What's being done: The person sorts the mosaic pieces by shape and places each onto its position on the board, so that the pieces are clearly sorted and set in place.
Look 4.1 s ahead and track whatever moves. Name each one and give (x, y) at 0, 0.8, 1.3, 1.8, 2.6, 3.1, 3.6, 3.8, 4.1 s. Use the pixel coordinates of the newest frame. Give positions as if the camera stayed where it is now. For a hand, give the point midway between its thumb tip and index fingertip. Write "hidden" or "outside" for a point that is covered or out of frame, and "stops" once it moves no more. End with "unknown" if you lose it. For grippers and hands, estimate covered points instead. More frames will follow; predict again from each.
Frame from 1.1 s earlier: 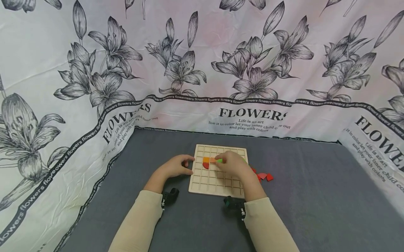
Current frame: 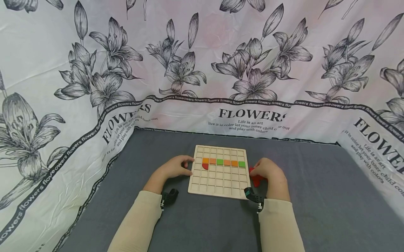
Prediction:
red quarter-circle mosaic piece: (251, 170) (252, 156) (230, 153) (213, 168) stops
right hand: (256, 174) (255, 157) (233, 154) (217, 168) (216, 168) (233, 156) (262, 159) (269, 170) (272, 176)

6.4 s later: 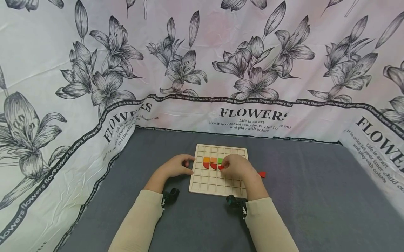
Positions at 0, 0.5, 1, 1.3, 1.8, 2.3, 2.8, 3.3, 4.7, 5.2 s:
red quarter-circle mosaic piece: (263, 174) (263, 174) (263, 174) (262, 175) (264, 167) (265, 165) (262, 163) (260, 151) (228, 167) (229, 167)
right hand: (225, 170) (225, 165) (249, 160) (261, 169) (266, 165) (270, 167) (270, 165) (264, 152) (233, 170) (237, 163)

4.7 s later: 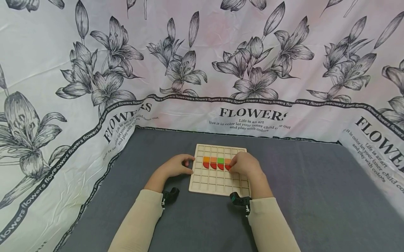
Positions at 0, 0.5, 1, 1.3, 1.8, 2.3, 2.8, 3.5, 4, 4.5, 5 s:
red quarter-circle mosaic piece: (256, 177) (256, 177) (256, 177) (256, 176) (254, 165) (252, 155) (236, 170) stops
red quarter-circle mosaic piece: (257, 182) (257, 182) (257, 182) (257, 182) (257, 182) (257, 182) (257, 182) (257, 182) (257, 182) (256, 171) (255, 168)
right hand: (233, 170) (237, 163) (254, 170) (257, 176) (258, 174) (254, 157) (242, 168) (240, 170) (250, 174) (259, 171) (257, 170)

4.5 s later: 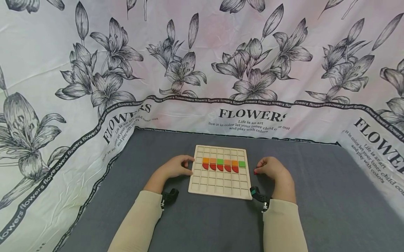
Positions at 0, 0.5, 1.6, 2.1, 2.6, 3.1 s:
red quarter-circle mosaic piece: (256, 172) (254, 169) hidden (257, 158) (247, 163) (242, 171)
right hand: (258, 172) (256, 171) (257, 163) (258, 157) (248, 163) (244, 173)

